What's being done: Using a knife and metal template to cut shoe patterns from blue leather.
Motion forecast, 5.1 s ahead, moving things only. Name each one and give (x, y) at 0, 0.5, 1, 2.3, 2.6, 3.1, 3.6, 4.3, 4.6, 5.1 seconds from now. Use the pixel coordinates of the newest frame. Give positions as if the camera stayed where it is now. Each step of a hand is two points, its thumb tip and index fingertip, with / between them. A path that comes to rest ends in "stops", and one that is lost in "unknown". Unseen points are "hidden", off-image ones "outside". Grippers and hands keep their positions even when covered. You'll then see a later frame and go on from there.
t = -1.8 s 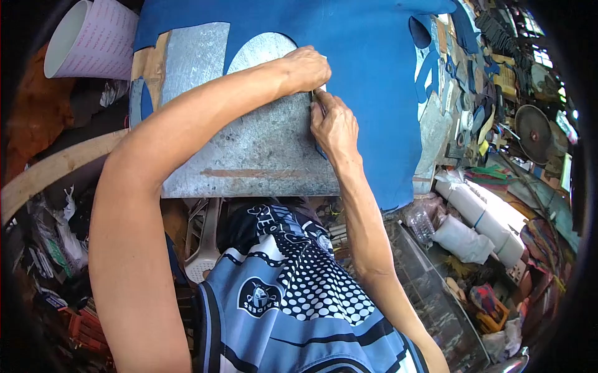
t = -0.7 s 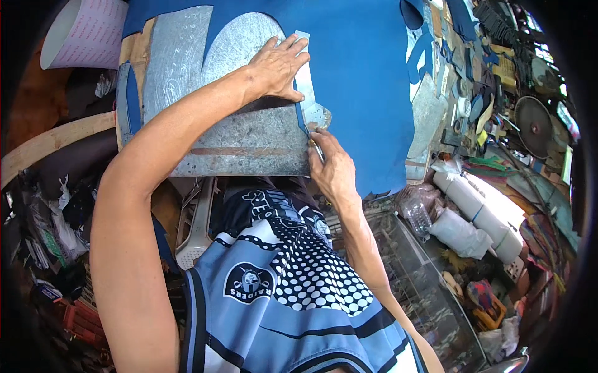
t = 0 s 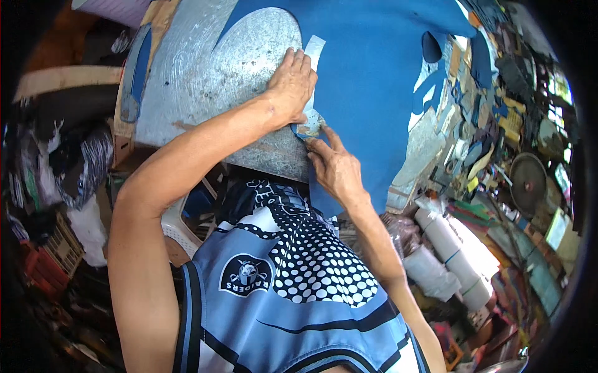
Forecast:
cutting knife: (309, 145) (316, 139) (325, 138) (329, 44) (326, 44) (338, 51) (335, 51) (326, 59) (324, 58) (318, 75)
left hand: (300, 115)/(306, 69) (299, 127)/(305, 70) (299, 128)/(307, 71) (298, 109)/(312, 56) unknown
right hand: (314, 155)/(312, 141) (329, 146)/(322, 136) (342, 143)/(331, 135) (335, 49)/(329, 39) (334, 48)/(327, 39) (342, 55)/(334, 45) (344, 56)/(338, 47) (325, 61)/(334, 55) (324, 58)/(333, 53) (320, 78)/(324, 72)

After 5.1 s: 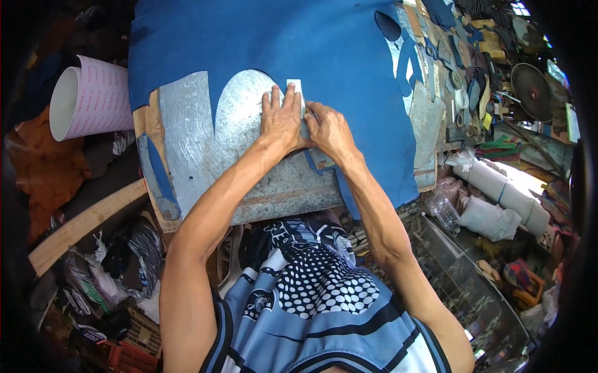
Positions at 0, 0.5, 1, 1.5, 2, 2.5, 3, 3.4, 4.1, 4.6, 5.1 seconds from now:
cutting knife: (307, 110) (327, 151) (329, 146) (340, 152) (347, 167) (342, 170) (339, 178) (332, 174) (346, 156) (345, 164) (385, 133)
curved blue leather strip: hidden hidden hidden hidden hidden hidden hidden hidden (315, 139) (312, 149) (347, 124)
right hand: (311, 113)/(311, 105) (330, 159)/(329, 147) (340, 154)/(334, 143) (349, 160)/(343, 150) (346, 168)/(344, 155) (339, 171)/(340, 158) (335, 177)/(340, 165) (333, 179)/(338, 170) (334, 153)/(347, 137) (337, 153)/(334, 143) (383, 132)/(383, 127)

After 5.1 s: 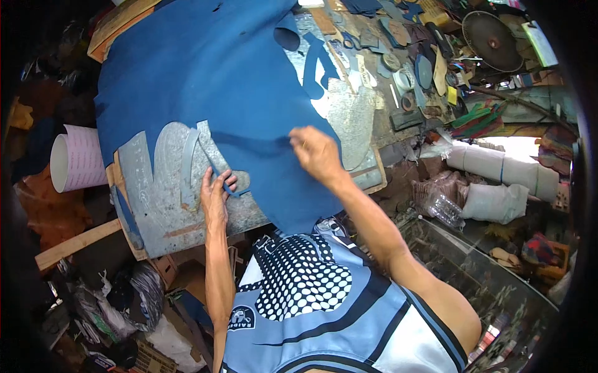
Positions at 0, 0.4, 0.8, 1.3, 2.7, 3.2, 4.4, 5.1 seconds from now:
cutting knife: (297, 142) (331, 90) (326, 88) (315, 85) (346, 45) (241, 161) (244, 178) (297, 195)
curved blue leather strip: (257, 145) (311, 74) (310, 73) (305, 73) (325, 44) (196, 162) (103, 239) (101, 219)
cut blue leather pieces: (317, 65) (317, 65) (317, 65) (317, 65) (330, 38) (203, 143) (108, 230) (108, 222)
left hand: (220, 175)/(209, 168) (215, 174)/(206, 169) (212, 176)/(202, 171) (205, 179)/(196, 173) (199, 185)/(190, 177) (209, 161)/(211, 152) (130, 233)/(127, 224) (133, 244)/(130, 239)
right hand: (293, 141)/(295, 136) (320, 92)/(323, 91) (316, 92)/(320, 91) (305, 92)/(315, 86) (324, 47)/(331, 47) (214, 148)/(223, 147) (221, 159)/(227, 158) (279, 172)/(282, 166)

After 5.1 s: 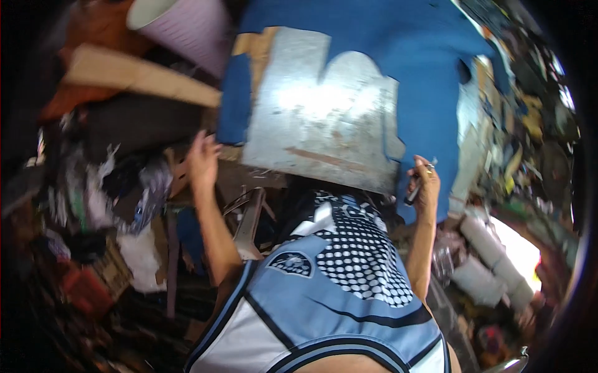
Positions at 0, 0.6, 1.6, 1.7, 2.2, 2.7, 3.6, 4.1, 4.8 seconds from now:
cutting knife: (418, 185) (425, 225) (395, 196) (396, 195) (459, 185) (456, 174) (472, 178) (443, 153) (415, 144)
wide U-shaped metal template: (467, 163) (467, 163) (467, 163) (467, 163) (467, 163) (452, 145) (460, 144) (418, 118) (386, 130)
large blue leather hide: (397, 47) (403, 63) (386, 72) (392, 72) (413, 70) stops
left hand: (209, 138)/(202, 131) (369, 109)/(373, 98) outside outside (402, 167)/(409, 137) (367, 202)/(374, 179) (423, 197)/(427, 171) (354, 162)/(350, 141) (364, 181)/(359, 148)
right hand: (418, 160)/(415, 157) (421, 215)/(419, 217) (388, 183)/(385, 188) (390, 185)/(386, 189) (451, 173)/(463, 181) (450, 167)/(459, 171) (474, 159)/(475, 156) (438, 134)/(438, 127) (406, 140)/(408, 130)

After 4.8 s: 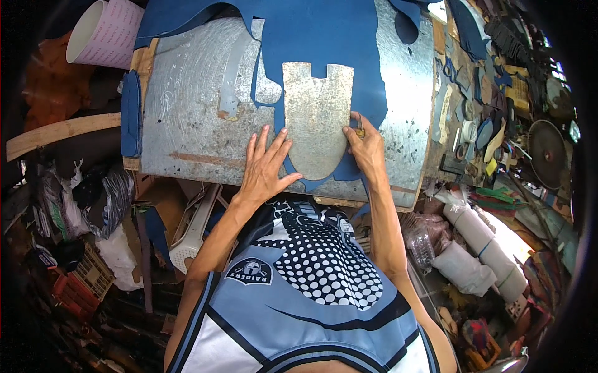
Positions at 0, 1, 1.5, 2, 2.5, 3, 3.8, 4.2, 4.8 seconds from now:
cutting knife: (360, 132) (344, 181) (341, 182) (345, 180) (359, 190) (291, 104) (292, 82) (292, 85) (291, 135)
left hand: (298, 178)/(288, 142) (281, 102)/(280, 69) (278, 101)/(276, 73) (284, 106)/(281, 64) (286, 104)/(285, 81) (339, 87)/(315, 77) (335, 103)/(317, 85) (337, 98)/(323, 86) (297, 113)/(305, 93)
right hand: (346, 129)/(351, 117) (330, 180)/(346, 154) (324, 181)/(343, 155) (326, 181)/(345, 152) (342, 185)/(349, 171) (291, 120)/(292, 99) (288, 89)/(291, 73) (290, 93)/(292, 81) (295, 147)/(297, 132)

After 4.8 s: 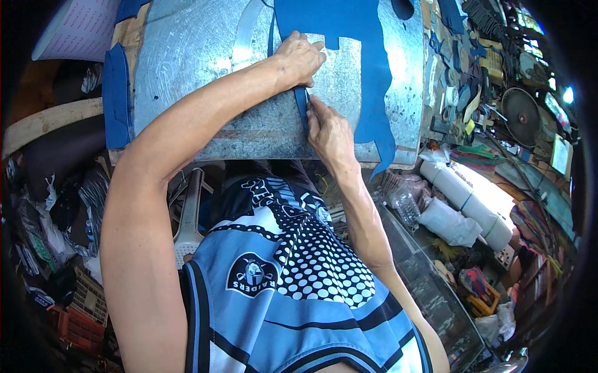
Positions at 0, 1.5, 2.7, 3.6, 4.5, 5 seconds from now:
cutting knife: (308, 101) (332, 152) (347, 143) (360, 122) (309, 32) (306, 35)
left hand: (305, 80)/(313, 60) (317, 125)/(332, 75) (325, 133)/(326, 77) (328, 133)/(326, 80) (321, 103)/(313, 56) (323, 107)/(313, 59)
right hand: (314, 113)/(313, 98) (340, 158)/(332, 143) (363, 146)/(345, 138) (369, 122)/(356, 122) (320, 32)/(309, 26) (318, 35)/(306, 29)

